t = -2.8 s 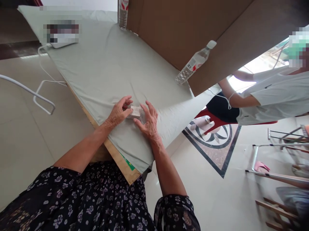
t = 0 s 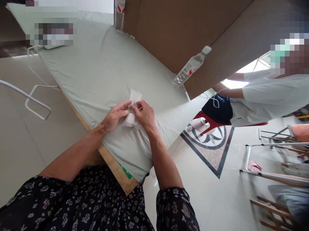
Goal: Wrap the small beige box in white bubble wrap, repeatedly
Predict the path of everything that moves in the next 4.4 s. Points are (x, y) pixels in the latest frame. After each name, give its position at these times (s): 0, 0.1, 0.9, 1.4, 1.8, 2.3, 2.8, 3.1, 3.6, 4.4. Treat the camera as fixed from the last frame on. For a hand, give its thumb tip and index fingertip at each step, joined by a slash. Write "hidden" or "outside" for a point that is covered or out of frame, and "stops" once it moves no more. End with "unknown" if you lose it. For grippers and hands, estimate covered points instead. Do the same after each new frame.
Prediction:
small beige box: (129, 120) (134, 118) (134, 118) (134, 118) (134, 118) (132, 115) (166, 116) stops
left hand: (129, 111)/(133, 103) (127, 109)/(130, 103) (119, 105)/(118, 107) (117, 102)/(117, 96) (122, 119)/(123, 105) (124, 128)/(127, 113) (127, 125)/(127, 110) (129, 124)/(132, 108) (128, 126)/(129, 108) (127, 126)/(129, 111)
right hand: (133, 106)/(136, 107) (141, 103)/(141, 106) (152, 105)/(151, 106) (153, 104)/(154, 103) (138, 128)/(137, 122) (131, 120)/(133, 109) (164, 116)/(172, 109) (134, 117)/(137, 105) (132, 118)/(138, 108) (161, 116)/(170, 108)

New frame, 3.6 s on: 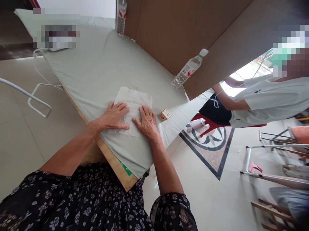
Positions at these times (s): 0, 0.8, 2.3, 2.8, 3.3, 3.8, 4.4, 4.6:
small beige box: (165, 115) (165, 115) (165, 115) (165, 115) (134, 114) (132, 117) (130, 117) (129, 116)
left hand: (127, 126)/(128, 108) (126, 126)/(129, 110) (119, 128)/(123, 115) (128, 119)/(127, 119) (131, 112)/(129, 113) (130, 113)/(127, 114) (130, 112)/(128, 113) (128, 112)/(127, 108)
right hand: (132, 118)/(138, 108) (160, 115)/(169, 108) (134, 137)/(133, 131) (138, 123)/(138, 124) (136, 113)/(138, 116) (137, 114)/(138, 118) (134, 119)/(130, 117) (130, 119)/(128, 118)

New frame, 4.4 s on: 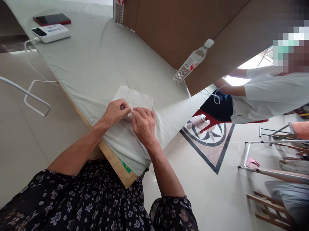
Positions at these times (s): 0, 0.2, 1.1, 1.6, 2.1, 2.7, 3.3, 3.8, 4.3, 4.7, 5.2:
small beige box: (130, 114) (129, 113) hidden hidden hidden (136, 115) (136, 115) (137, 116) (138, 117) (136, 111) (136, 114)
white bubble wrap sheet: (134, 103) (134, 104) (132, 103) (138, 103) (140, 104) (141, 108) (138, 104) (139, 106) (138, 105) (135, 102) (134, 102)
left hand: (130, 109)/(128, 110) (128, 108)/(126, 104) (118, 109)/(112, 106) (127, 110)/(126, 110) (128, 115)/(131, 116) (130, 117)/(134, 114) (134, 117)/(135, 115) (134, 117)/(135, 115) (134, 117)/(137, 116) (134, 117)/(137, 105) (135, 113)/(131, 113)
right hand: (134, 116)/(130, 113) (130, 116)/(128, 114) (129, 115)/(126, 114) (129, 117)/(128, 112) (135, 120)/(130, 119) (146, 115)/(154, 110) (140, 112)/(147, 100) (139, 111)/(145, 106) (142, 110)/(147, 101) (139, 113)/(137, 103) (139, 118)/(134, 101)

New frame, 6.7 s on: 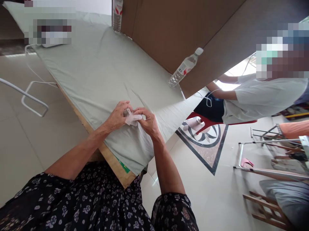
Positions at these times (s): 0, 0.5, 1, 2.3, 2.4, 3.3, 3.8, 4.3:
right hand: (134, 115)/(133, 116) (131, 116)/(132, 112) (138, 115)/(141, 110) (122, 123)/(127, 114) (122, 123)/(127, 114) (128, 117)/(134, 104) (127, 119)/(137, 104) (131, 109)/(133, 103)

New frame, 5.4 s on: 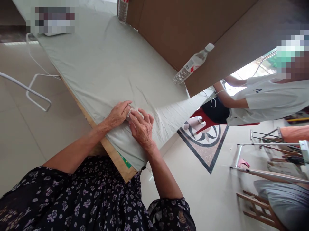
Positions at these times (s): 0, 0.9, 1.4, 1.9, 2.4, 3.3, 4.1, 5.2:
small beige box: hidden (130, 113) (131, 113) (130, 112) (130, 112) (129, 111) (132, 113) (136, 112)
white bubble wrap sheet: (131, 114) (130, 114) (131, 113) (130, 113) (129, 113) (129, 111) (134, 107) (138, 103)
left hand: (129, 106)/(132, 102) (117, 101)/(121, 94) (128, 113)/(129, 98) (125, 112)/(126, 98) (123, 110)/(124, 99) (125, 109)/(125, 107) (133, 112)/(133, 93) (132, 91)/(129, 95)
right hand: (128, 120)/(126, 116) (145, 117)/(149, 108) (128, 119)/(134, 105) (128, 118)/(132, 107) (146, 111)/(144, 108) (134, 111)/(131, 111) (142, 91)/(138, 93) (149, 96)/(147, 100)

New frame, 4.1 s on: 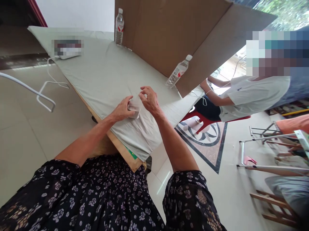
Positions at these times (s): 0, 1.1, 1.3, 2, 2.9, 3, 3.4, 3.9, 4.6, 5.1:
small beige box: (134, 112) (137, 110) (137, 110) (137, 110) (137, 110) (136, 110) (165, 111) (167, 113) (166, 111) (134, 110)
white bubble wrap sheet: (135, 108) (138, 104) (140, 103) (137, 104) stops
left hand: (134, 113)/(133, 97) (132, 95)/(130, 99) (131, 96)/(128, 98) (118, 101)/(118, 101) (129, 119)/(131, 104) unknown
right hand: (140, 94)/(137, 96) (146, 98)/(145, 102) (150, 100)/(148, 105) (151, 103)/(153, 101) (137, 116)/(138, 108) (134, 115)/(135, 105) (163, 114)/(168, 108) (133, 116)/(135, 107) (160, 113)/(164, 107) (131, 115)/(131, 106)

